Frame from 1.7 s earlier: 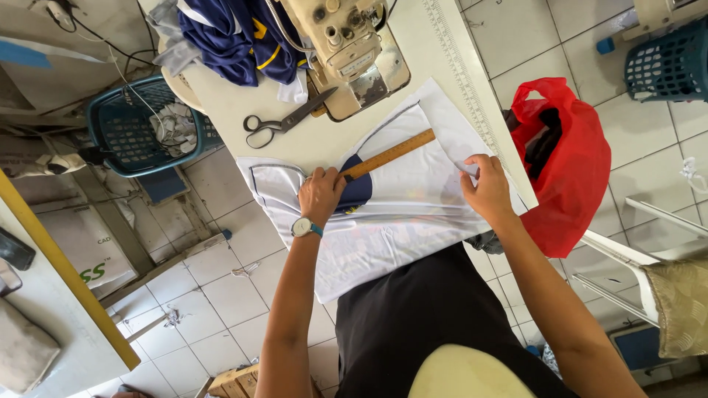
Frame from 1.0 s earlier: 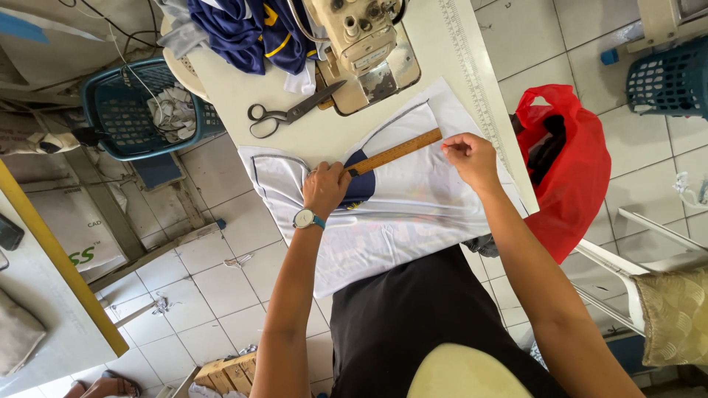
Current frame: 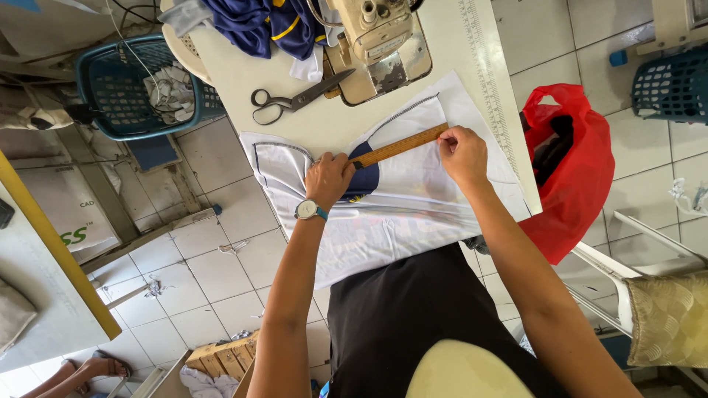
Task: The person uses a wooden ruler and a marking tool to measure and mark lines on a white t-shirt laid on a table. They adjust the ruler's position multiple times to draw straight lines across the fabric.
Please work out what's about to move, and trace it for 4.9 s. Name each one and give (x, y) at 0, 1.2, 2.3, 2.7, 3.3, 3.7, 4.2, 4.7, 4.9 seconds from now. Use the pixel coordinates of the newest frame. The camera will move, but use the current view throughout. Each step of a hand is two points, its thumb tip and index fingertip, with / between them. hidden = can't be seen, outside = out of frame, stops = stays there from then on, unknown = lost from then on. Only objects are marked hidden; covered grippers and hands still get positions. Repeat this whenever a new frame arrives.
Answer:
wooden ruler: (385, 153) (378, 136) (378, 137) (378, 138) (373, 123) (373, 122) (374, 120) (374, 120) (367, 108)
small orange marking chalk: (440, 138) (452, 139) (437, 117) (455, 132) (439, 114) (433, 108) stops
left hand: (352, 166)/(343, 169) (345, 151)/(334, 153) (347, 151)/(336, 154) (346, 150)/(335, 153) (343, 132)/(328, 137) (342, 132)/(329, 137) (343, 131)/(329, 136) (342, 130)/(329, 135) (333, 129)/(325, 135)
right hand: (442, 142)/(443, 139) (460, 142)/(455, 137) (435, 123)/(438, 121) (464, 132)/(460, 129) (445, 116)/(442, 110) (437, 111)/(435, 107) stops

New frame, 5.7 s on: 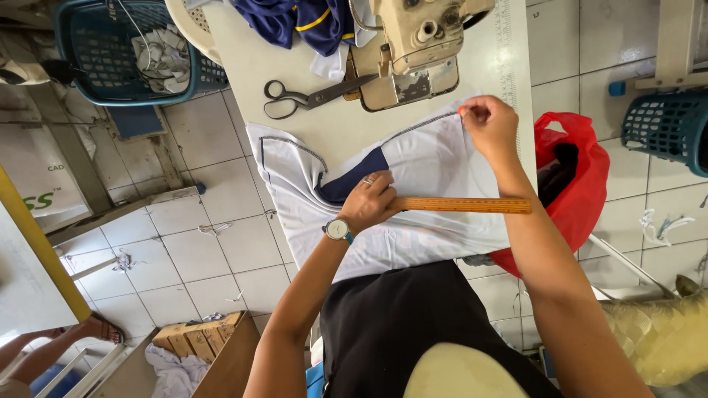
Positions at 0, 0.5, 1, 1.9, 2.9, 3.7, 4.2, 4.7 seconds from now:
wooden ruler: (445, 205) (445, 200) (448, 196) (444, 173) (266, 252) (446, 245) (454, 234) (454, 234)
white t-shirt with navy neck panel: (387, 202) (385, 201) (386, 199) (405, 172) (396, 179) stops
small orange marking chalk: (461, 111) (449, 121) (476, 102) (535, 184) hidden (542, 254) (550, 242) (520, 232)
left hand: (403, 201)/(390, 194) (408, 196)/(393, 189) (409, 192)/(394, 183) (398, 162)/(386, 166) (287, 262)/(285, 260) (421, 256)/(430, 240) (428, 245)/(442, 231) (426, 243)/(449, 231)
right hand: (467, 112)/(467, 105) (451, 122)/(453, 119) (477, 101)/(483, 99) (537, 182)/(540, 182) (524, 239)/(527, 250) (553, 255)/(556, 241) (558, 240)/(566, 227) (519, 233)/(520, 228)

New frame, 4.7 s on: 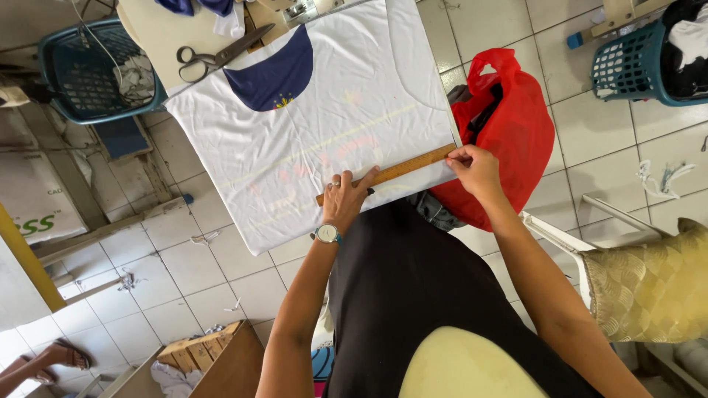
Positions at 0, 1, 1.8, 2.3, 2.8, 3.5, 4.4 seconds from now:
wooden ruler: (387, 175) (388, 173) (306, 138) (296, 128) (321, 85) (246, 144) (356, 116)
small orange marking chalk: (449, 160) (462, 182) hidden hidden hidden hidden (457, 109)
left hand: (365, 191)/(377, 169) (364, 189)/(377, 167) (294, 175)/(278, 155) (287, 161)/(277, 141) (304, 130)/(295, 110) (247, 174)/(235, 159) (334, 133)/(340, 108)
right hand: (449, 162)/(448, 156) (464, 190)/(462, 189) (441, 146)/(434, 144) (424, 133)/(419, 135) (461, 137)/(454, 131) (414, 170)/(409, 171) (456, 112)/(457, 102)

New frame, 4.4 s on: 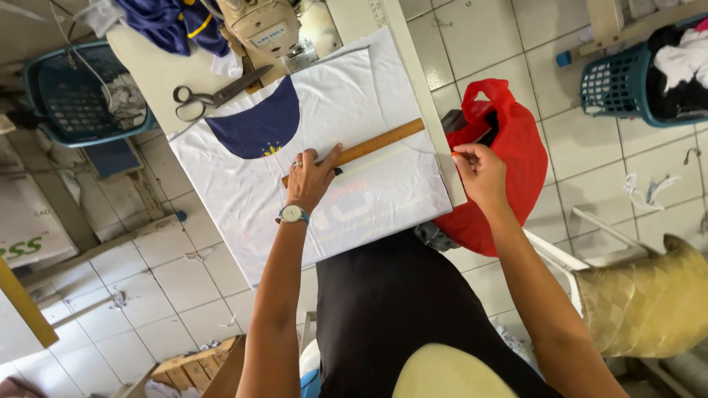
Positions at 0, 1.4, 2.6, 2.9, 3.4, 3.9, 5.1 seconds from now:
wooden ruler: (354, 154) (354, 153) (336, 107) (336, 107) (336, 108) (334, 108) (196, 216)
small orange marking chalk: (455, 155) (417, 130) (425, 119) (399, 89) (400, 84) (439, 145) (286, 179)
left hand: (332, 170)/(338, 148) (332, 169)/(339, 144) (316, 126)/(321, 101) (316, 126)/(321, 101) (316, 126)/(321, 100) (314, 127)/(319, 103) (207, 258)/(200, 246)
right hand: (454, 157)/(455, 148) (415, 137)/(418, 135) (430, 121)/(426, 116) (404, 90)/(400, 86) (400, 88)/(401, 86) (442, 146)/(441, 148) (290, 180)/(284, 180)

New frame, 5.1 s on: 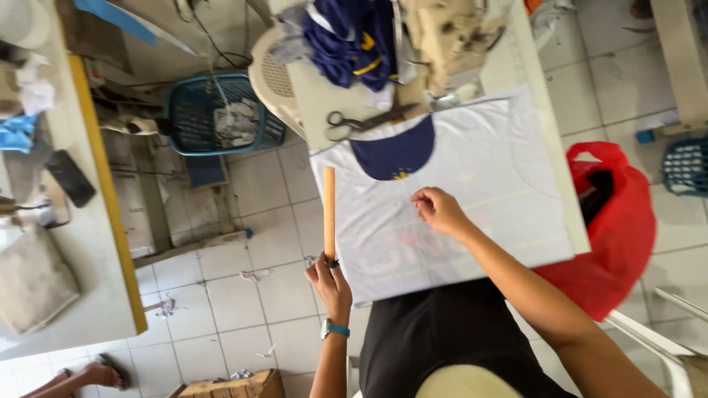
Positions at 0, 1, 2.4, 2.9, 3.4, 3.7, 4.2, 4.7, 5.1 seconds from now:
wooden ruler: (330, 224) (480, 168) (295, 261) (388, 208) (411, 182) (399, 187) (324, 278) (312, 276) (314, 274)
white t-shirt with navy neck panel: (442, 199) (439, 203) (448, 188) (436, 197) (448, 183) (444, 184) (423, 209) stops
small orange marking chalk: (417, 202) hidden hidden hidden hidden hidden (414, 261) (374, 266) (367, 262)
left hand: (333, 265)/(327, 254) (450, 177)/(446, 164) (298, 297)/(289, 289) (361, 219)/(355, 213) (382, 197)/(376, 190) (368, 210)/(360, 199) (305, 291)/(301, 282) (293, 288)/(292, 279) (294, 286)/(293, 274)
right hand: (421, 204)/(415, 203) (530, 241)/(535, 221) (479, 237)/(467, 229) (527, 226)/(525, 207) (559, 206)/(543, 180) (556, 219)/(544, 188) (418, 261)/(412, 256) (374, 267)/(373, 262) (368, 262)/(368, 258)

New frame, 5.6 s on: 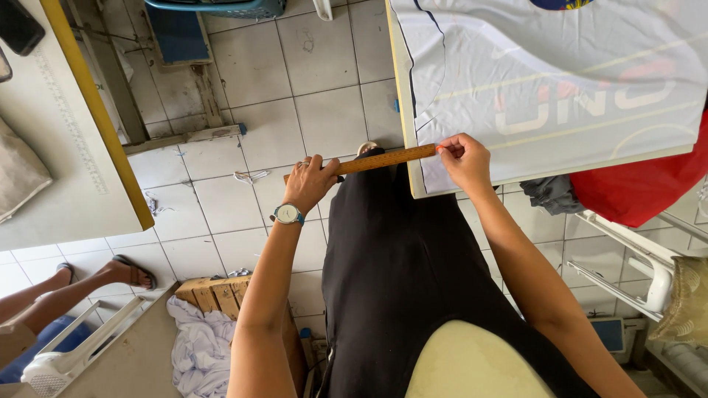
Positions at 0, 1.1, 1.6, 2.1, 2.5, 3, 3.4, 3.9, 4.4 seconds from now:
wooden ruler: (361, 165) (367, 189) (369, 190) (368, 190) (368, 190) (367, 190) (367, 189) (365, 181) (362, 120)
small orange marking chalk: (439, 148) (449, 183) (445, 178) (444, 178) (444, 179) (443, 179) (443, 179) (467, 190) (453, 112)
left hand: (335, 179)/(335, 165) (343, 199)/(343, 188) (344, 201)/(345, 188) (345, 201)/(344, 189) (344, 201)/(343, 189) (342, 201)/(342, 189) (342, 199)/(343, 186) (340, 196)/(339, 182) (338, 136)/(336, 123)
right hand: (443, 150)/(442, 145) (451, 185)/(450, 184) (447, 180)/(448, 179) (444, 181)/(447, 182) (446, 181)/(447, 180) (444, 181)/(446, 180) (445, 181)/(447, 181) (471, 191)/(470, 192) (456, 114)/(455, 111)

